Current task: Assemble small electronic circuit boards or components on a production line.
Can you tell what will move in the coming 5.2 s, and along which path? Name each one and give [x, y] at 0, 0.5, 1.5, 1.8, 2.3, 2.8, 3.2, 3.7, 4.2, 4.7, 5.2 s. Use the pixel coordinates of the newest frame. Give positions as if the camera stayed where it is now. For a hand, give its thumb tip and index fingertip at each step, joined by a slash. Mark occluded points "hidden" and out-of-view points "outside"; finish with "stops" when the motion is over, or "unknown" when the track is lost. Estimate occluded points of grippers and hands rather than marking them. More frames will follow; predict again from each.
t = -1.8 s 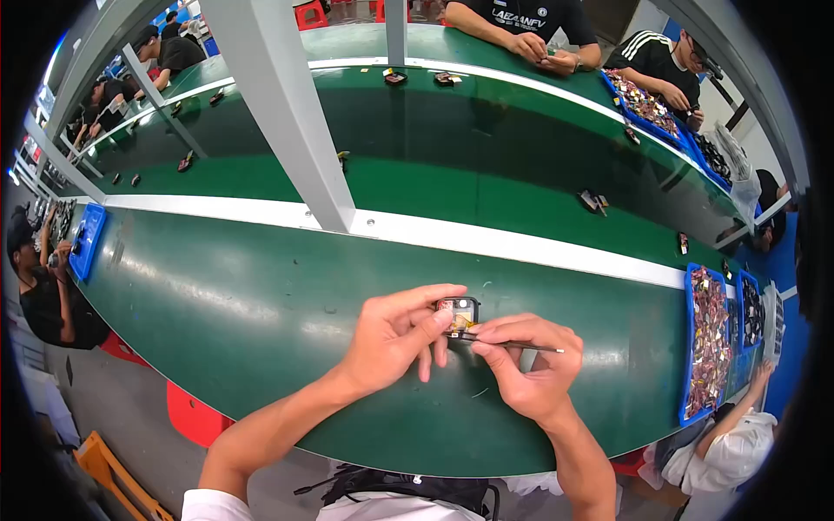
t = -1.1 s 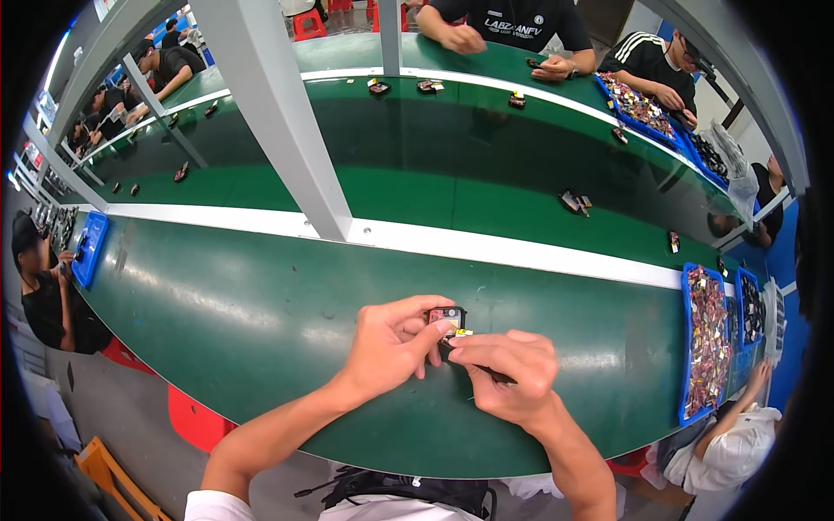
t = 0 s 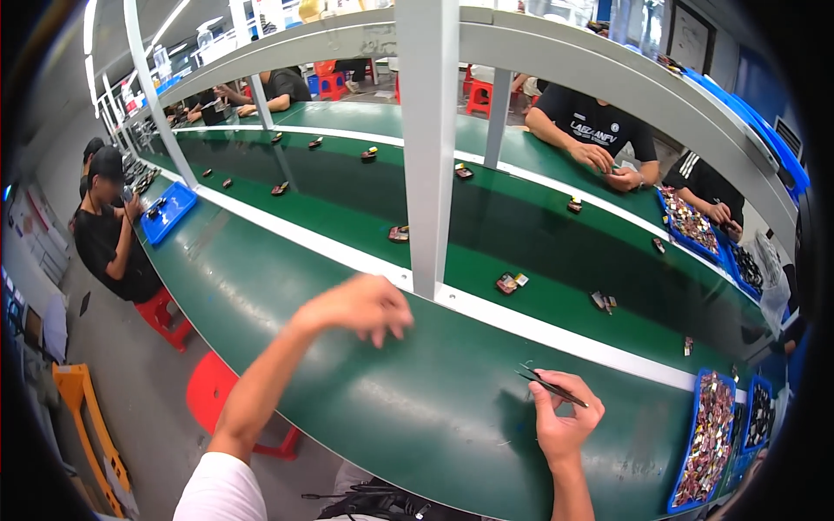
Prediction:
black tweezers: [554, 388] [534, 389] [533, 385] [551, 380] [538, 398] [537, 398] [540, 397] [539, 409] [540, 407] [537, 409] [530, 427]
black-cased circuit module with battery: [399, 234] [361, 246] [336, 269] [467, 399] [512, 378] [511, 376] [516, 376] stops
left hand: [403, 315]/[404, 321] [369, 227]/[372, 226] [319, 260]/[318, 261] [434, 381]/[439, 376] [492, 380]/[498, 373] [494, 383]/[503, 373] [494, 386]/[504, 374] [496, 384]/[506, 381] [498, 388]/[510, 379] stops
right hand: [537, 383]/[547, 377] [515, 381]/[526, 374] [521, 383]/[530, 377] [534, 381]/[540, 375] [520, 400]/[531, 393] [521, 399]/[533, 392] [522, 399]/[532, 392] [518, 405]/[529, 404] [519, 406]/[531, 403] [517, 408]/[529, 403] [514, 415]/[513, 414]

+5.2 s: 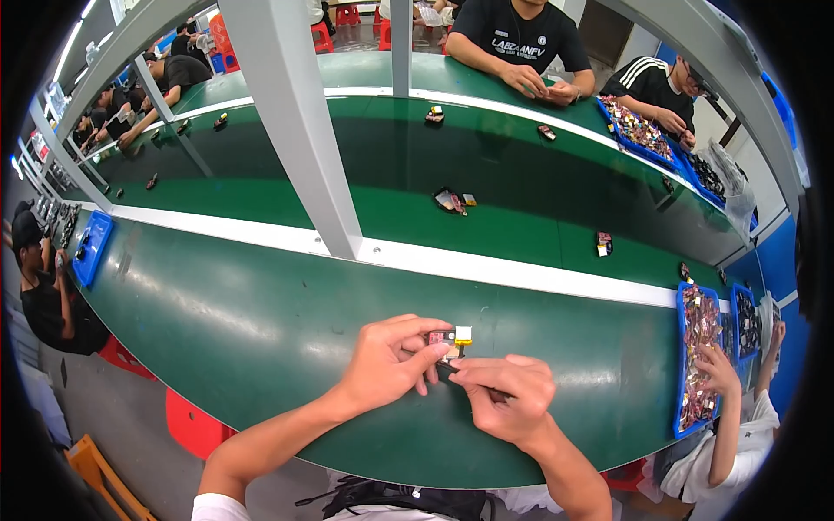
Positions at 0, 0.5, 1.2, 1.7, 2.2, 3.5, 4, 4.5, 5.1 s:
black tweezers: [490, 387] [527, 331] [503, 344] [509, 341] [520, 333] [545, 330] [555, 332] [560, 336] [568, 336]
black-cased circuit module with battery: [448, 349] [502, 238] [493, 227] stops
black-cased circuit module with battery: [452, 202] [452, 202] [439, 200] [449, 221] [500, 342] [555, 343] [572, 342] [569, 348] [583, 346]
left hand: [443, 349]/[451, 329] [494, 234]/[494, 228] [432, 188]/[407, 191] [432, 208]/[423, 209] [449, 322]/[452, 303] [481, 333]/[491, 309] [492, 336]/[500, 310] [493, 339]/[504, 326] [505, 336]/[511, 321]
right hand: [467, 374]/[464, 375] [510, 324]/[520, 324] [487, 339]/[497, 339] [492, 339]/[503, 336] [499, 339]/[509, 328] [530, 338]/[537, 326] [535, 340]/[543, 329] [539, 344]/[546, 334] [547, 344]/[556, 334]

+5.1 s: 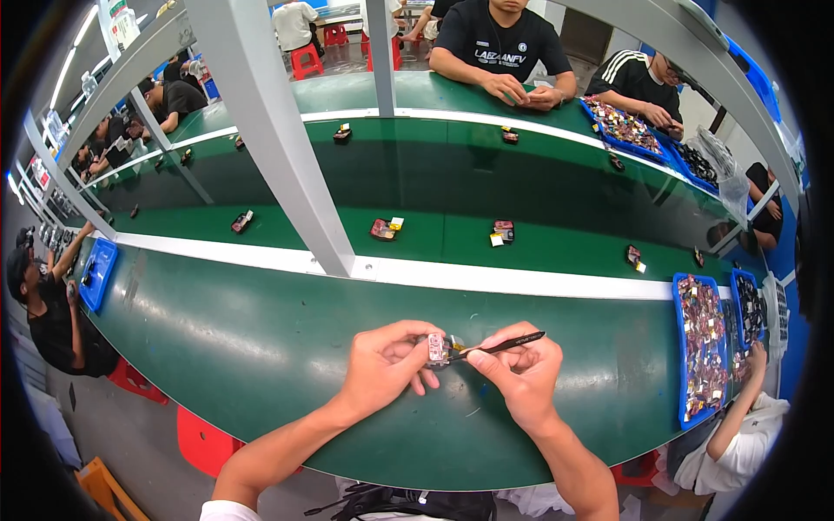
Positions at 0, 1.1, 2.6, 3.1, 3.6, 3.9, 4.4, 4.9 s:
black tweezers: [500, 345] [514, 345] [530, 362] [535, 353] [540, 369] [546, 365] [549, 369] [551, 383]
black-cased circuit module with battery: [442, 349] [480, 342] [515, 348] [527, 342] [536, 343] [544, 342] [551, 343] [554, 348]
left hand: [430, 345]/[440, 330] [454, 339]/[464, 322] [476, 340]/[486, 329] [483, 344]/[491, 327] [488, 344]/[495, 327] [493, 345]/[501, 325] [498, 344]/[505, 327] [510, 338]/[514, 328]
right hand: [476, 354]/[486, 343] [492, 352]/[501, 342] [504, 365]/[517, 363] [513, 360]/[524, 351] [515, 366]/[526, 364] [521, 365]/[531, 361] [527, 369]/[535, 365] [532, 367]/[531, 370]

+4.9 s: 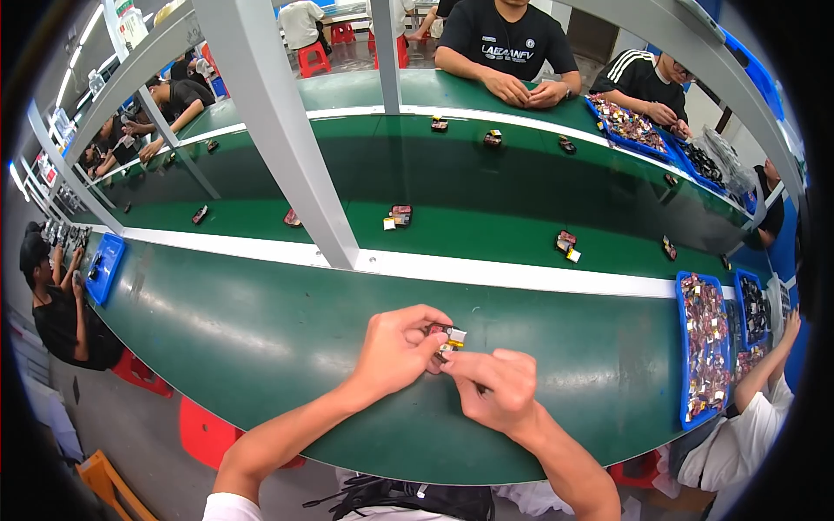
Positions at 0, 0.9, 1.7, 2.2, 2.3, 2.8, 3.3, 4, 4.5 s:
black tweezers: [480, 386] [513, 325] [534, 315] [513, 340] [512, 339] [519, 336] [526, 336] [531, 356] [529, 351]
black-cased circuit module with battery: [447, 344] [446, 224] stops
black-cased circuit module with battery: [399, 216] [400, 230] [431, 242] [465, 337] [462, 336] [468, 335] [479, 340] stops
left hand: [441, 333]/[448, 323] [389, 210]/[393, 203] [407, 224]/[406, 219] [453, 326]/[456, 322] [451, 327]/[452, 321] [459, 332]/[458, 322] [463, 333]/[472, 319] [469, 333]/[475, 316] [469, 333]/[474, 311]
right hand: [462, 365]/[453, 368] [493, 323]/[505, 315] [510, 315]/[522, 308] [490, 347]/[502, 336] [491, 345]/[503, 336] [497, 342]/[508, 334] [504, 344]/[513, 336] [503, 353]/[515, 349] [504, 352]/[515, 346]

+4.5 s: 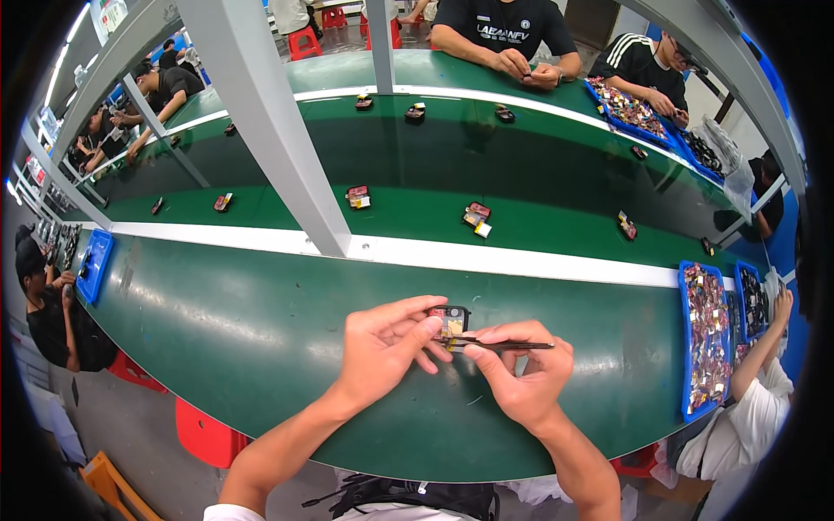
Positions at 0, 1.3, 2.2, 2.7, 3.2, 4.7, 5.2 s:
black tweezers: [503, 344] [512, 354] [538, 338] [542, 335] [568, 321] [569, 317] [571, 331]
black-cased circuit module with battery: [451, 326] [482, 320] [464, 210] stops
black-cased circuit module with battery: [477, 218] [477, 218] [419, 197] [457, 227] [511, 298] [555, 329] [557, 328]
left hand: [436, 322]/[444, 298] [448, 299]/[450, 289] [394, 192]/[386, 187] [436, 210]/[444, 203] [472, 283]/[469, 277] [512, 327]/[517, 308] [519, 319]/[523, 309]
right hand: [474, 344]/[486, 338] [486, 339]/[490, 338] [519, 329]/[532, 329] [527, 331]/[540, 329] [544, 325]/[556, 318] [547, 327]/[553, 318] [550, 333]/[559, 327]

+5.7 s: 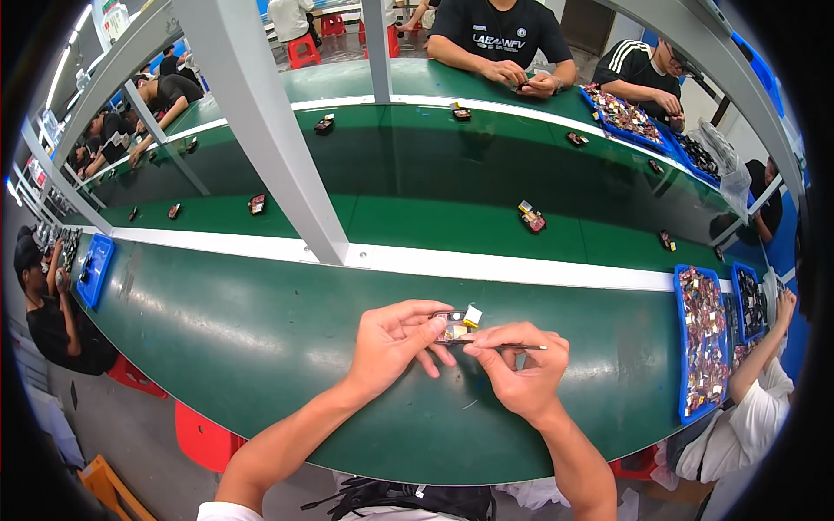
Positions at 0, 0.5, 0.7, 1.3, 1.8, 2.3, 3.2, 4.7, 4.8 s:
black tweezers: [498, 345] [500, 341] [499, 344] [510, 364] [501, 339] [501, 350] [508, 340] [537, 335] [538, 334]
black-cased circuit module with battery: [455, 327] [463, 328] [467, 328] [478, 328] [461, 286] [443, 259] [410, 208] stops
black-cased circuit module with battery: [530, 218] [530, 218] [530, 218] [530, 218] [530, 218] [530, 218] [521, 239] [568, 341] [571, 341]
left hand: [441, 320]/[451, 310] [441, 317]/[452, 307] [444, 319]/[454, 307] [457, 327]/[464, 310] [439, 279]/[437, 272] [451, 202]/[440, 204] [468, 224]/[459, 223] [481, 339]/[487, 323] [482, 339]/[488, 323]
right hand: [473, 342]/[482, 342] [478, 343]/[490, 334] [477, 347]/[489, 341] [487, 350]/[488, 357] [484, 335]/[495, 333] [484, 339]/[496, 339] [486, 342]/[499, 335] [518, 342]/[527, 332] [519, 343]/[529, 332]

